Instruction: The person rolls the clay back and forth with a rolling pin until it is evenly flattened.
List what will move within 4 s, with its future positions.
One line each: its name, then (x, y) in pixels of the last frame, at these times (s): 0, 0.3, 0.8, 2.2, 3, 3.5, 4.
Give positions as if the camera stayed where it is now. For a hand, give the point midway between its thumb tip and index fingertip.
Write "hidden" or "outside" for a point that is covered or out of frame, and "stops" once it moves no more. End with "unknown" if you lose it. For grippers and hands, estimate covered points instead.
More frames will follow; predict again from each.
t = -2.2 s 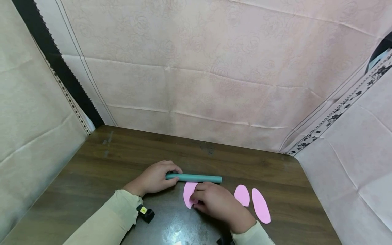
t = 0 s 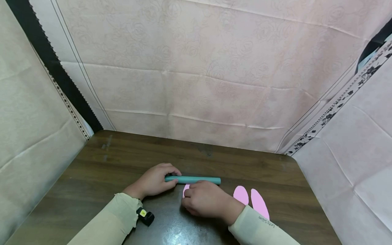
teal rolling pin: (193, 180) (193, 179) (193, 180) (191, 177) (189, 172) stops
flattened pink clay piece: (186, 189) (187, 192) (187, 188) (190, 187) (215, 161) (221, 178) (218, 195)
left hand: (178, 178) (178, 179) (178, 180) (177, 176) (174, 172) stops
right hand: (187, 206) (187, 206) (187, 204) (194, 192) (220, 162) (226, 179) (225, 204)

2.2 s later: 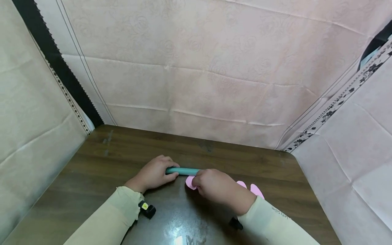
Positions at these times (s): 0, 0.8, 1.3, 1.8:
flattened pink clay piece: (191, 182) (216, 156) (222, 174) (218, 190)
right hand: (195, 187) (221, 158) (227, 175) (225, 199)

